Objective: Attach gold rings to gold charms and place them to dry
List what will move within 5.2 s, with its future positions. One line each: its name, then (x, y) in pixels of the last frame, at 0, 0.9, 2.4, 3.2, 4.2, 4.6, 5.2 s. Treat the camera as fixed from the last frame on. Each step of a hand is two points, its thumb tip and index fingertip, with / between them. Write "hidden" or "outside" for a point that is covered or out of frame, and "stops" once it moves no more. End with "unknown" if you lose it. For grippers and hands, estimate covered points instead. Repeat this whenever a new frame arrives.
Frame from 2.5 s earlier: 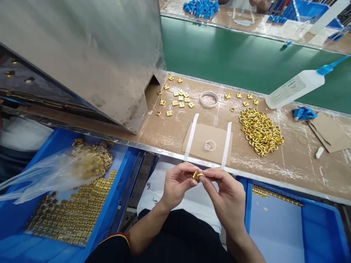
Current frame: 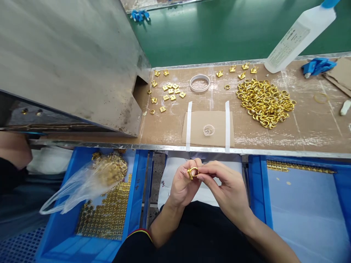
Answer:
square gold charm: (190, 174) (189, 173) (184, 171) (182, 175) (185, 205) (182, 197) (181, 182)
gold ring: (194, 172) (194, 172) (189, 170) (187, 174) (190, 204) (187, 194) (185, 179)
left hand: (190, 169)/(191, 178) (188, 167)/(191, 179) (187, 165)/(189, 176) (179, 168)/(185, 180) (181, 202)/(187, 206) (181, 190)/(183, 196) (177, 174)/(183, 185)
right hand: (198, 172)/(195, 175) (197, 171)/(196, 176) (195, 173)/(191, 174) (195, 175)/(189, 170) (196, 198)/(184, 205) (192, 195)/(187, 194) (190, 182)/(189, 188)

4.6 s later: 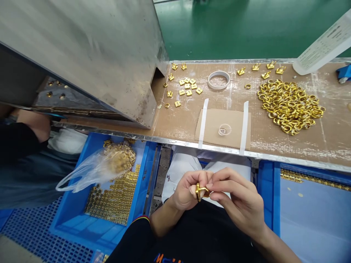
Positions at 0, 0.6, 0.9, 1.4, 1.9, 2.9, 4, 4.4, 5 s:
square gold charm: (197, 192) (196, 178) (196, 176) (198, 192) (195, 183) (200, 173) (200, 197) (200, 197) (218, 195)
gold ring: (204, 191) (201, 176) (201, 175) (205, 189) (201, 182) (204, 172) (205, 190) (206, 191) (224, 195)
left hand: (200, 186)/(196, 192) (195, 169)/(196, 181) (196, 168)/(196, 181) (205, 192)/(196, 192) (195, 177)/(194, 184) (206, 168)/(202, 178) (203, 209)/(202, 196) (208, 213)/(203, 191) (224, 208)/(221, 191)
right hand: (210, 192)/(204, 190) (205, 179)/(206, 184) (205, 178)/(206, 183) (209, 192)/(205, 188) (204, 188)/(202, 185) (210, 176)/(205, 177) (207, 201)/(202, 177) (208, 203)/(205, 177) (226, 198)/(237, 190)

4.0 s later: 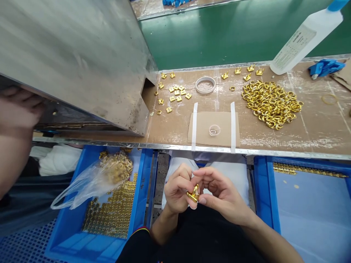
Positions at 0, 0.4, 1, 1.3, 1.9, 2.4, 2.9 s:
square gold charm: (192, 197) (193, 197) (208, 193) (217, 195) (308, 182) (304, 175) (299, 174)
gold ring: (196, 189) (197, 190) (214, 192) (223, 196) (312, 181) (307, 175) (302, 173)
left hand: (194, 207)/(195, 196) (200, 211)/(195, 191) (216, 205)/(211, 189) (224, 207)/(222, 192) (234, 184)/(231, 180) (257, 188)/(252, 186) (256, 188)/(254, 187)
right hand: (198, 199)/(193, 177) (199, 202)/(195, 177) (217, 195)/(222, 185) (223, 197)/(231, 187) (312, 180)/(310, 177) (306, 177)/(304, 173) (302, 176)/(300, 173)

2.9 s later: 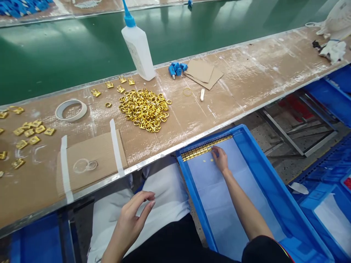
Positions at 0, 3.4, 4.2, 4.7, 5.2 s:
square gold charm: hidden outside (69, 182) (78, 184) (87, 180)
thin glue applicator stick: hidden (117, 173) (80, 165) (84, 164) (81, 177)
left hand: (152, 202)/(154, 200) outside (69, 184)/(75, 175) (78, 187)/(85, 177) (87, 184)/(93, 174)
right hand: (212, 151)/(211, 148) (108, 178)/(126, 166) (81, 163)/(77, 166) (86, 160)/(87, 164) (87, 169)/(89, 172)

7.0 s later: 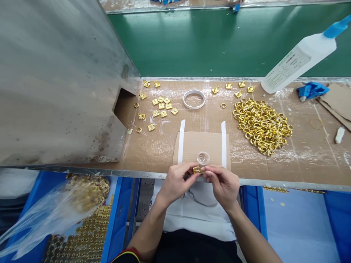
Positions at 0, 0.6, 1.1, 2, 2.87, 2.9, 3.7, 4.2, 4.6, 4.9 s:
thin glue applicator stick: (203, 170) (208, 157) (205, 157) (204, 169) stops
right hand: (208, 170)/(202, 171) (212, 155)/(208, 157) (209, 155)/(205, 158) (209, 169)/(203, 170) (208, 170)/(203, 170) (208, 170)/(203, 170) (209, 169)/(204, 169) (210, 169)/(204, 169) (209, 170)/(205, 170) (215, 168)/(209, 168)

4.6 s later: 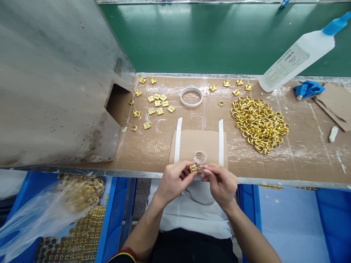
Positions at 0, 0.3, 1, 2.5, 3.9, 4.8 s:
thin glue applicator stick: (201, 169) (202, 169) (203, 155) (200, 169) stops
right hand: (207, 169)/(202, 169) (212, 168)/(206, 168) (208, 154)/(202, 156) (204, 170)/(200, 170) stops

